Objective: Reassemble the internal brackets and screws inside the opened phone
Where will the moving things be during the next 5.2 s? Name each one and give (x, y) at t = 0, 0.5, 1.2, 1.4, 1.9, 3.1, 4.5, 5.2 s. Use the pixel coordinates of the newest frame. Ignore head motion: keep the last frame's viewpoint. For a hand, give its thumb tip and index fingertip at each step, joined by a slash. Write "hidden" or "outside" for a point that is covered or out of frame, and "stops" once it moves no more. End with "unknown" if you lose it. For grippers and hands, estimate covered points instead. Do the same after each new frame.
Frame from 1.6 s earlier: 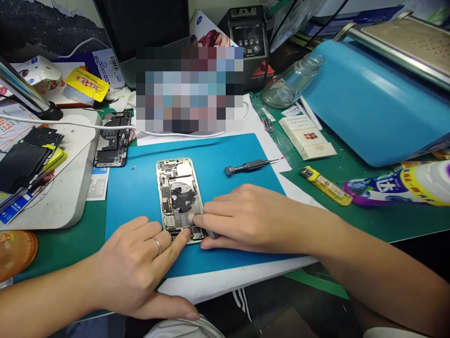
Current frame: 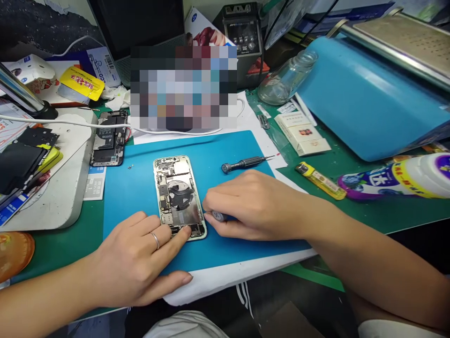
black precision screwdriver with silver cap: (217, 216) (271, 172) (245, 183) (241, 183) (233, 166) (227, 187) (223, 195) (219, 196)
left hand: (187, 271)/(190, 232) (188, 278)/(202, 238) (177, 271)/(200, 236) (179, 269)/(201, 236) (185, 276)/(200, 240) stops
right hand: (206, 211)/(220, 220) (237, 183)/(246, 179) (215, 190)/(235, 195) (213, 187)/(229, 194) (206, 176)/(210, 161) (203, 202)/(215, 188) (201, 217)/(214, 199) (199, 217)/(210, 201)

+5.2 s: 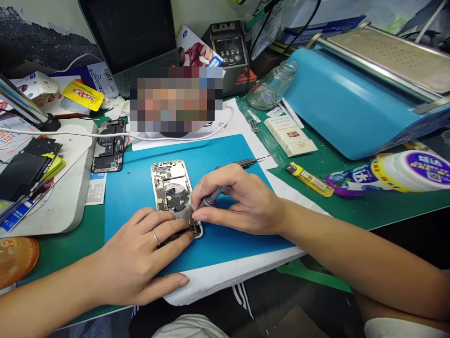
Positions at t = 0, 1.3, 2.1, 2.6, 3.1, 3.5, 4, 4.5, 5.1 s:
black precision screwdriver with silver cap: (211, 197) (207, 222) (206, 232) (207, 232) (210, 237) (211, 235) (226, 192) (224, 189) (227, 176)
left hand: (185, 274)/(196, 238) (184, 270)/(194, 237) (181, 265)/(186, 234) (180, 261)/(187, 234) (178, 254)/(189, 222) (176, 244)/(195, 233) (178, 272)/(194, 251) unknown
right hand: (193, 217)/(202, 201) (198, 219)/(196, 222) (195, 232)/(200, 229) (195, 229)/(205, 227) (199, 239)/(198, 228) (203, 224)/(201, 226) (214, 185)/(208, 193) (212, 186)/(211, 191) (215, 177)/(213, 181)

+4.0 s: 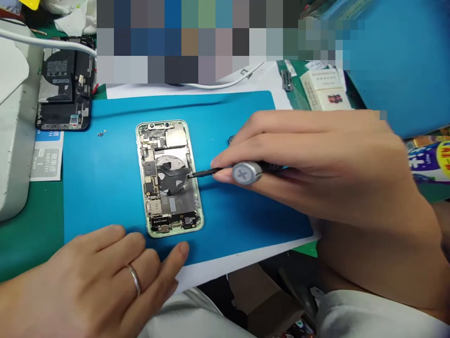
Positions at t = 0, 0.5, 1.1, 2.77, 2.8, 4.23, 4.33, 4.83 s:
black precision screwdriver with silver cap: (245, 172) (238, 167) (245, 148) (233, 141) (233, 141) (235, 146) (235, 146) (231, 145)
right hand: (226, 161)/(215, 173) (220, 162)/(216, 168) (226, 148)/(222, 154) (230, 140)/(224, 145) (231, 140)/(225, 145) stops

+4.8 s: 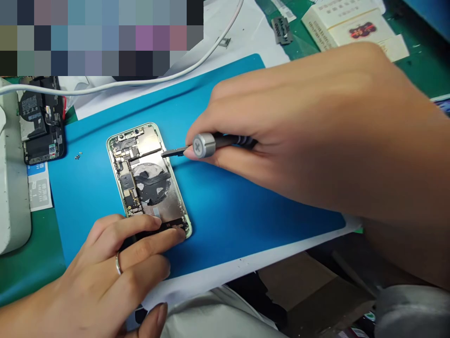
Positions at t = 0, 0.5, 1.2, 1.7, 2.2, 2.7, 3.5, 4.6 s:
black precision screwdriver with silver cap: (206, 145) (208, 144) (207, 145) (208, 145) (203, 148) (206, 146) (209, 144) (198, 153)
left hand: (149, 287)/(169, 272) (146, 289)/(174, 248) (144, 298)/(192, 270) (146, 309)/(192, 269) (149, 304)/(193, 275) (142, 305)/(181, 256) (138, 309)/(182, 261) (141, 312)/(192, 275)
right hand: (207, 138)/(203, 146) (208, 135)/(205, 144) (206, 134)/(206, 146) (201, 137)/(206, 146) (198, 140)/(196, 153) (196, 144)/(196, 155) (200, 146)/(201, 155) (198, 145)/(192, 159)

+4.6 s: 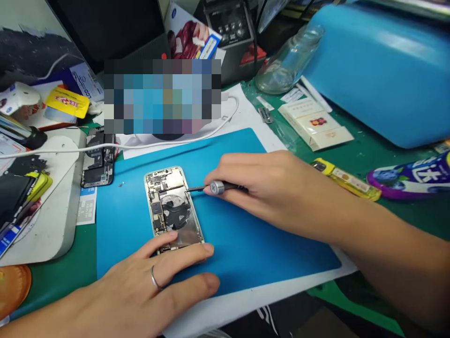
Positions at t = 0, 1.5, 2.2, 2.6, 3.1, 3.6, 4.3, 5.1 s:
left hand: (165, 326)/(216, 283) (183, 322)/(222, 294) (184, 324)/(221, 298) (186, 323)/(222, 296) (183, 323)/(220, 297) (185, 323)/(221, 297) (183, 320)/(218, 301) (184, 315)/(216, 300)

